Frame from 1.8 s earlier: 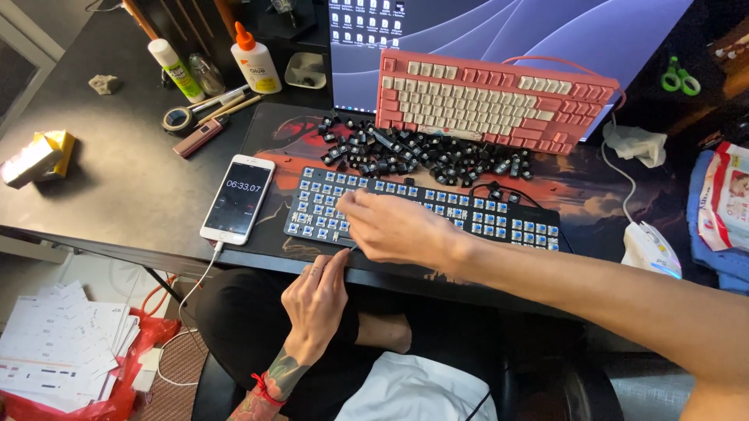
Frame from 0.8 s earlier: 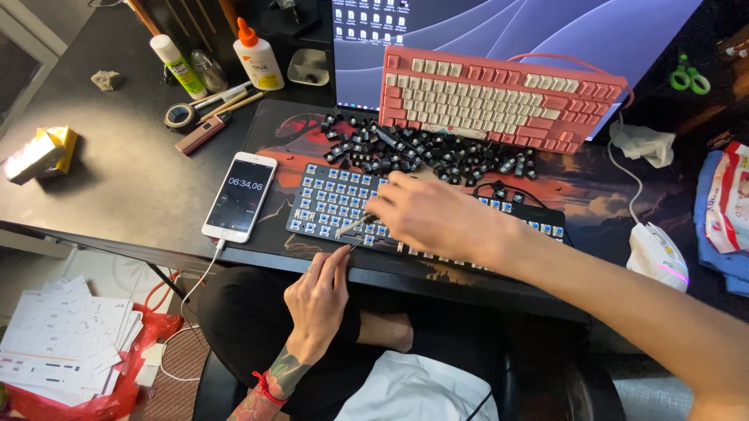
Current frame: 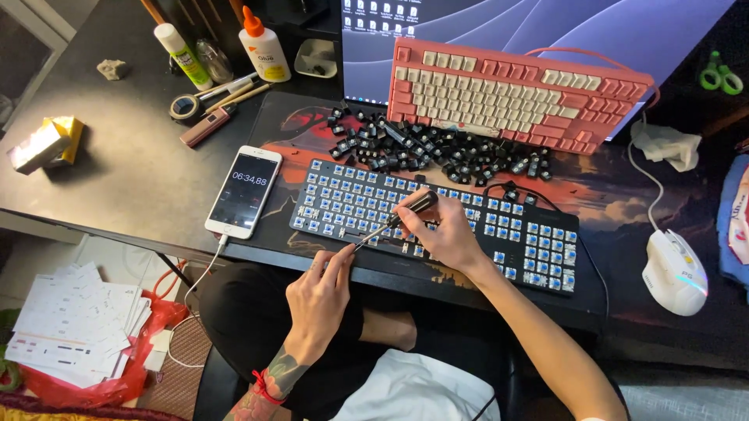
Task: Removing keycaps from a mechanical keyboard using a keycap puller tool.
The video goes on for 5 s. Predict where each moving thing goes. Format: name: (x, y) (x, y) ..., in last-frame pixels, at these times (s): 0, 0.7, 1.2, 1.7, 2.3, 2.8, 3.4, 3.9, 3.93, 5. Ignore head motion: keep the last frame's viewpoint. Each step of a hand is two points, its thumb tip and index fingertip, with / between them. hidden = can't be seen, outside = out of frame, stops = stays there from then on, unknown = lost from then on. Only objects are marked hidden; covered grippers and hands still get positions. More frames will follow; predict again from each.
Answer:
black-handled screwdriver: (401, 215) (399, 216) (396, 218) (387, 223) (365, 226) hidden hidden hidden hidden hidden
right hand: (399, 212)/(395, 215) (394, 215)/(392, 218) (390, 218)/(389, 218) (375, 232)/(377, 224) (351, 233)/(391, 227) (393, 230)/(376, 231) (370, 224)/(386, 235) (392, 223)/(392, 221) (390, 226)/(389, 225) (366, 237)/(363, 228)

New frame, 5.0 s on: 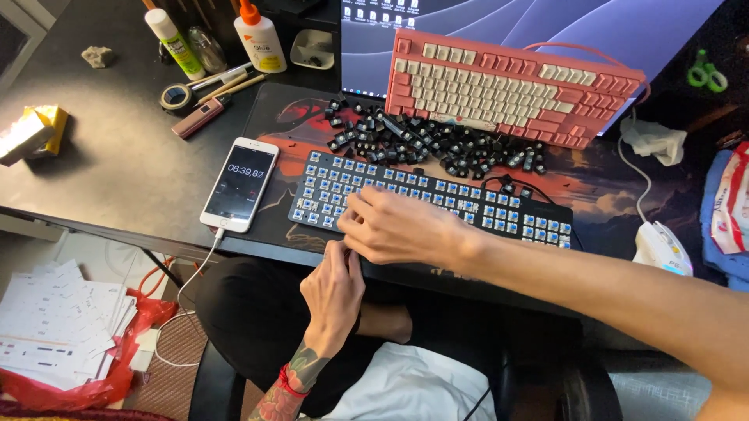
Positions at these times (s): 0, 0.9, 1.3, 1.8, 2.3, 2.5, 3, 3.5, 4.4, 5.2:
black-handled screwdriver: hidden hidden (368, 213) (487, 224) (574, 221) (600, 221) stops
left hand: (351, 250)/(348, 252) (353, 247)/(351, 248) (328, 229)/(325, 230) (266, 156)/(261, 137) (258, 143)/(249, 140) (283, 147)/(270, 147) (305, 153)/(315, 129) (297, 147)/(314, 126) (297, 144)/(298, 140) (302, 148)/(299, 154)
right hand: (367, 229)/(365, 219) (381, 222)/(374, 215) (396, 197)/(398, 199) (491, 230)/(486, 214) (571, 226)/(579, 223) (613, 236)/(627, 221) (636, 260)/(647, 231) (633, 262)/(646, 232) (633, 261)/(645, 233) (636, 259)/(651, 232)

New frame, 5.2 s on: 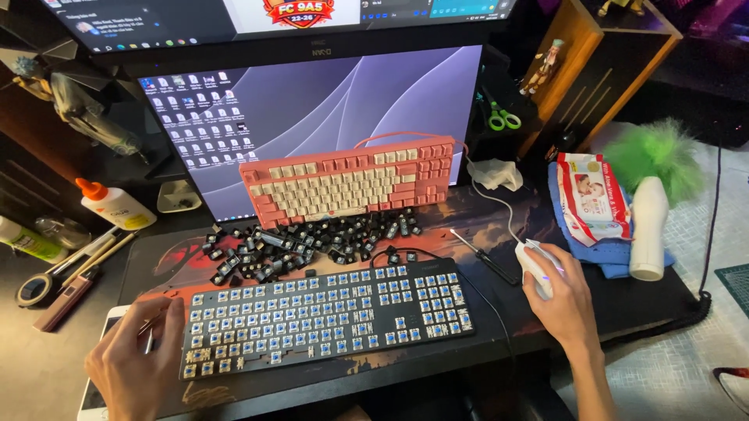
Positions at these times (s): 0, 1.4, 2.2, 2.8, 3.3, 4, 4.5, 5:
black keyboard with exposed blue switches: (326, 318) (326, 318) (324, 325) (327, 327) (333, 322) (349, 334) (360, 327) (364, 324)
black-handled screwdriver: (483, 257) (488, 252) (459, 266) (437, 266) (445, 269) (429, 242) (338, 302) (307, 290)
thin metal tweezers: (149, 336) hidden (323, 380) hidden hidden hidden hidden hidden
left hand: (174, 301)/(174, 308) (258, 386)/(259, 355) (316, 397)/(316, 376) (190, 359)/(187, 345) (170, 364)/(165, 351) (195, 401)/(196, 388) (217, 347)/(218, 354) (272, 305)/(270, 310)
right hand: (527, 278)/(526, 251) (500, 268)/(508, 259) (478, 283)/(480, 272) (462, 280)/(460, 268) (466, 283)/(464, 270) (451, 252)/(450, 241) (355, 288)/(353, 289) (316, 275)/(320, 281)

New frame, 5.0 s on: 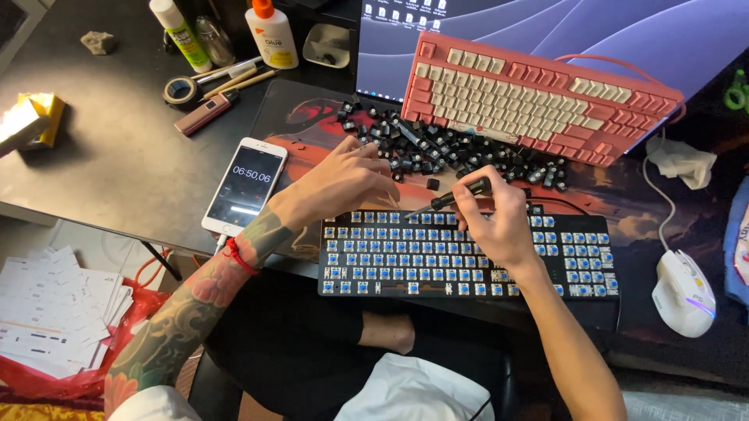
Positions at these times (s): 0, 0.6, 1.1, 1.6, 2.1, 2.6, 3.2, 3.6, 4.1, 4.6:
left hand: (391, 197)/(387, 201) (397, 197)/(389, 203) (396, 199)/(390, 206) (387, 189)/(367, 197) (386, 191)/(369, 197) (392, 199)/(379, 205) (378, 198)/(367, 196) (382, 192)/(372, 187) (387, 196)/(381, 199) (386, 195)/(386, 203)
right hand: (458, 187)/(453, 194) (443, 197)/(445, 195) (416, 203)/(426, 198) (426, 211)/(409, 205) (430, 213)/(421, 209) (436, 216)/(419, 216) (409, 227)/(407, 226) (399, 224)/(399, 213) (427, 214)/(426, 210) (428, 206)/(423, 207)

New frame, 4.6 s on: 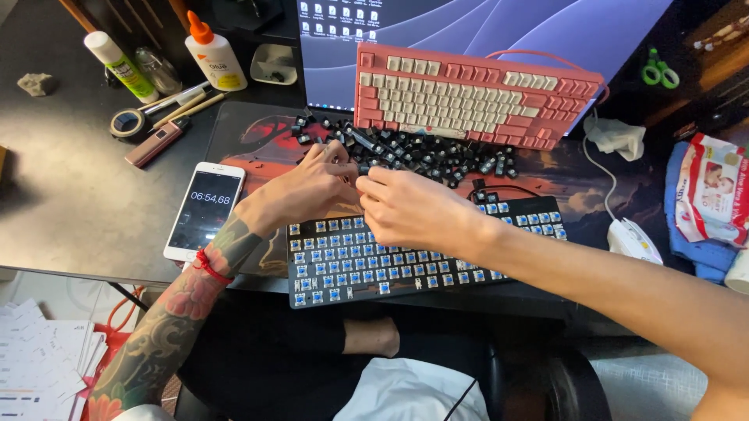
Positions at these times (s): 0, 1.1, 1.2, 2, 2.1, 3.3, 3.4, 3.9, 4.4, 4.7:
left hand: (350, 200)/(351, 208) (346, 199)/(334, 208) (347, 202)/(336, 210) (355, 213)/(341, 211) (358, 210)/(342, 210) (363, 209)/(355, 212) (363, 210)/(356, 211) (363, 210)/(352, 210) stops
right hand: (389, 206)/(384, 207) (379, 208)/(378, 209) (384, 201)/(381, 203) (378, 214)/(374, 214) (382, 210)/(378, 211) (491, 180)/(485, 157) (470, 163)/(465, 135) (414, 132)/(408, 98) (417, 147)/(418, 115) (468, 151)/(476, 119)

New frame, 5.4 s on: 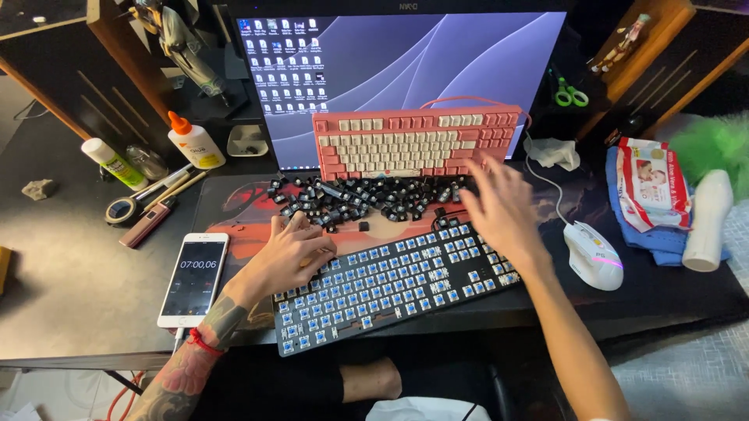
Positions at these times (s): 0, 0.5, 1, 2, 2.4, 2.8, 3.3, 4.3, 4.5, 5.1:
right hand: (461, 190)/(464, 162) (578, 258)/(580, 226) (573, 252)/(573, 228) (530, 280)/(534, 241) (522, 269)/(529, 228) (570, 251)/(574, 224) (577, 254)/(580, 226) stops

